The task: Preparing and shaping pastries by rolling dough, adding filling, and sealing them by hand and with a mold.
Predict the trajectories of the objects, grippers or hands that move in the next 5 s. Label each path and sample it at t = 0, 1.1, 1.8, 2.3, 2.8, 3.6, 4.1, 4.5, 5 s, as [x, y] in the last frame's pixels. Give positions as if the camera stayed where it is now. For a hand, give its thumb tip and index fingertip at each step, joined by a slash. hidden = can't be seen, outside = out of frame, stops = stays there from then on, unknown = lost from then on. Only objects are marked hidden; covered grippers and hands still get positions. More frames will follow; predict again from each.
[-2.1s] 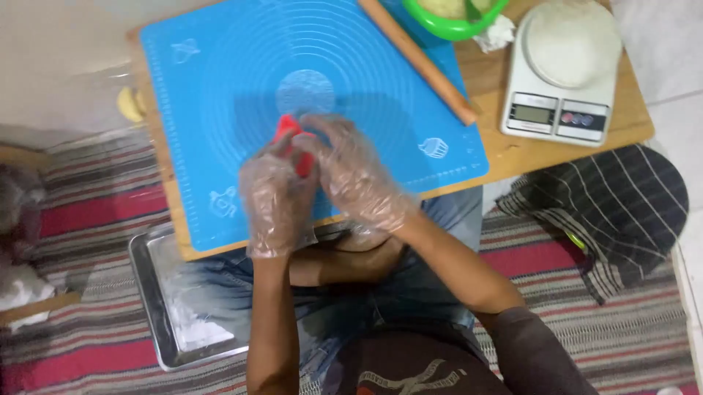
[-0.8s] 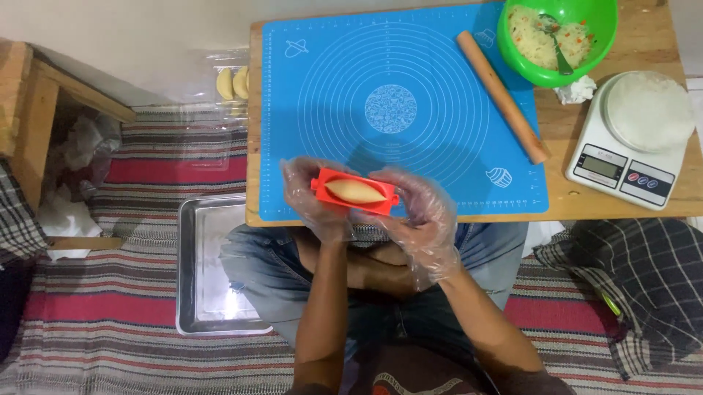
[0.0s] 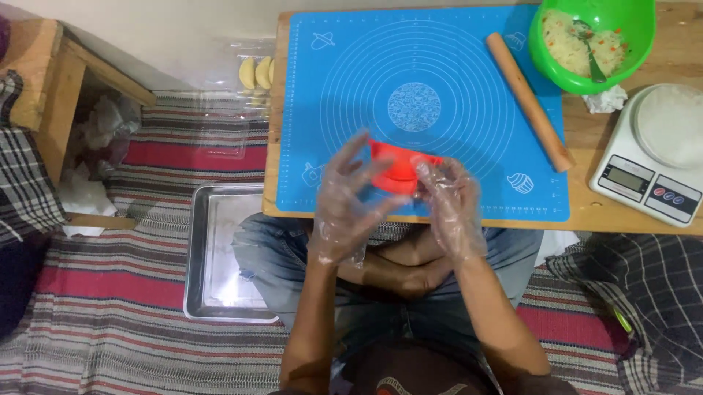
red dumpling mold: [400, 168] [346, 155] [350, 144] [355, 143] [354, 147] [366, 129] stops
crescent-shaped filled pastry: hidden [350, 167] [354, 155] [351, 163] [352, 170] [191, 152] [194, 143] [200, 125] [184, 124]
left hand: [409, 197]/[394, 157] [316, 143]/[295, 126] [360, 168]/[350, 153] [359, 182]/[348, 157] [355, 184]/[352, 161] [182, 147]/[186, 148] [124, 153]/[193, 131] [195, 126]/[204, 119] [183, 125]/[179, 117]
right hand: [421, 170]/[427, 168] [368, 174]/[370, 159] [368, 171]/[369, 156] [374, 171]/[373, 157] [377, 169]/[378, 150] [413, 128]/[419, 122] [407, 126]/[419, 118] [415, 126]/[424, 116] [413, 123]/[426, 114]

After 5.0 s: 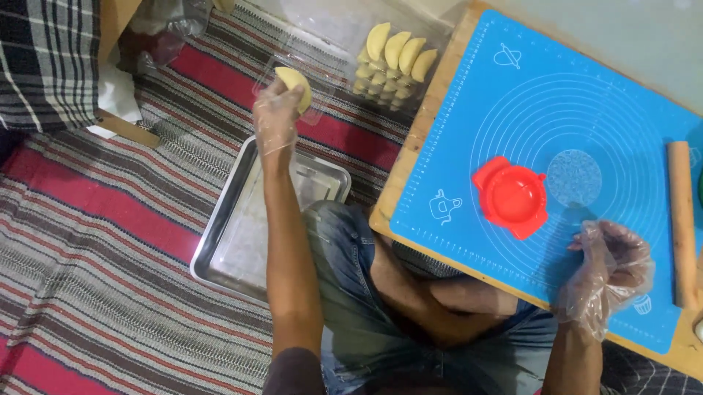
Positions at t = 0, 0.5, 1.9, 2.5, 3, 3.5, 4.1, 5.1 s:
crescent-shaped filled pastry: [295, 87] [274, 81] [311, 80] [296, 115] [282, 170] [266, 162] [261, 150] [262, 149]
left hand: [299, 90]/[289, 72] [284, 68]/[268, 76] [316, 82]/[313, 82] [311, 120]/[296, 113] [291, 181]/[279, 169] [275, 167]/[261, 160] [260, 156]/[258, 157] [268, 157]/[259, 154]
right hand: [590, 227]/[613, 228] [591, 223]/[610, 220] [586, 216]/[605, 215] [483, 333]/[529, 327] outside unknown

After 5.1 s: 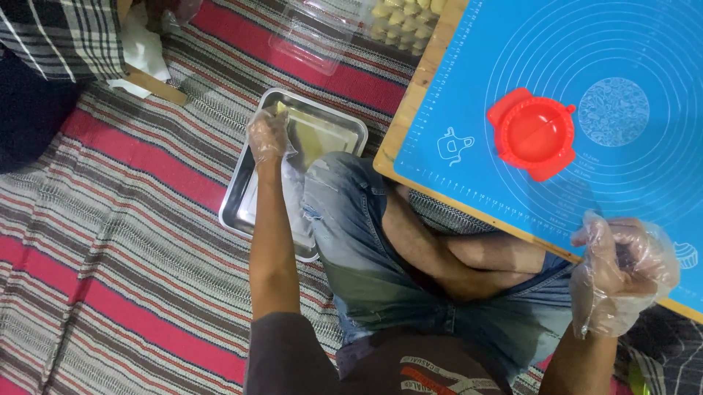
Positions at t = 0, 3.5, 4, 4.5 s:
crescent-shaped filled pastry: [281, 110] [278, 127] stops
right hand: [593, 215]/[590, 243] [392, 348]/[385, 302] [449, 345]/[457, 312] [603, 342]/[643, 333]

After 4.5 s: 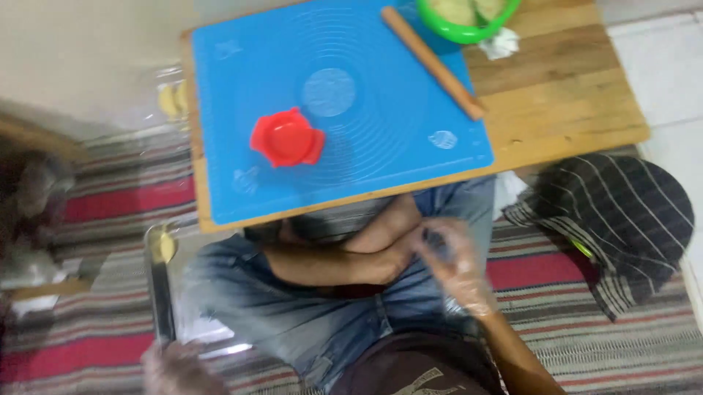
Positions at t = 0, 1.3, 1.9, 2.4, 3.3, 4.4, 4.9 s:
black checkered cloth: [615, 225] [601, 220] [624, 199] [579, 201] stops
left hand: [182, 333]/[193, 324] [511, 212]/[514, 204] [556, 171]/[534, 160] [531, 197]/[536, 175] [538, 204]/[550, 203] [529, 218]/[525, 224] [522, 220]/[523, 223]
right hand: [417, 248]/[429, 222] [604, 286]/[609, 290] [677, 215]/outside [545, 233]/[554, 226] [528, 228]/[526, 226] [527, 234]/[524, 232] [536, 243]/[531, 232]

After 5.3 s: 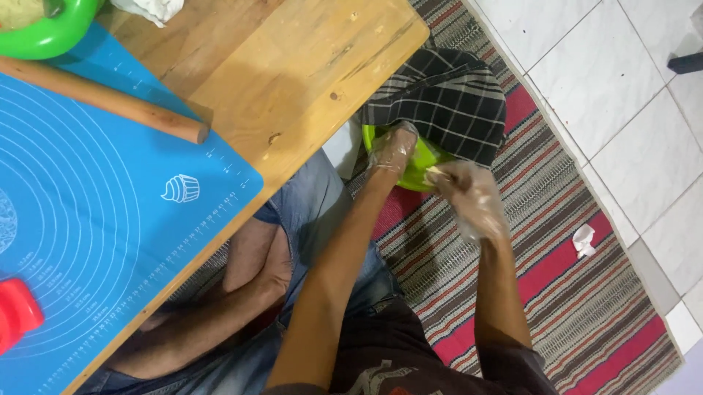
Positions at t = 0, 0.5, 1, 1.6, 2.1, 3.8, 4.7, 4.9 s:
lump of pale dough: [435, 174] [437, 170] [406, 187] [381, 213] [345, 228] [93, 253] stops
small pinch of dough: hidden hidden hidden hidden hidden hidden [420, 150] [446, 153]
left hand: [404, 143]/[405, 144] [418, 148]/[416, 140] [394, 182]/[388, 168] [355, 221]/[361, 206] [335, 236]/[328, 213] [378, 221]/[382, 222] [405, 145]/[405, 142] [403, 139]/[404, 140]
right hand: [433, 171]/[430, 166] [436, 182]/[443, 150] [387, 199]/[402, 174] [378, 226]/[383, 214] [344, 255]/[347, 228] [421, 152]/[414, 146] [422, 148]/[421, 145] [442, 150]/[444, 146]

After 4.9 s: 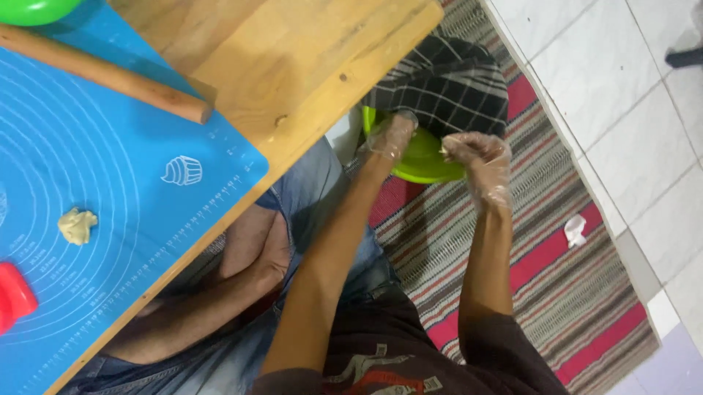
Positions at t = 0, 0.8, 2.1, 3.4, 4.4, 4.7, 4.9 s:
lump of pale dough: [77, 226] [77, 226] outside outside outside outside outside
small pinch of dough: [446, 149] [200, 250] hidden hidden hidden hidden hidden
left hand: [403, 136]/[404, 137] [343, 251]/[330, 241] outside outside outside outside outside
right hand: [442, 146]/[445, 142] [220, 256]/[209, 243] outside outside outside outside outside

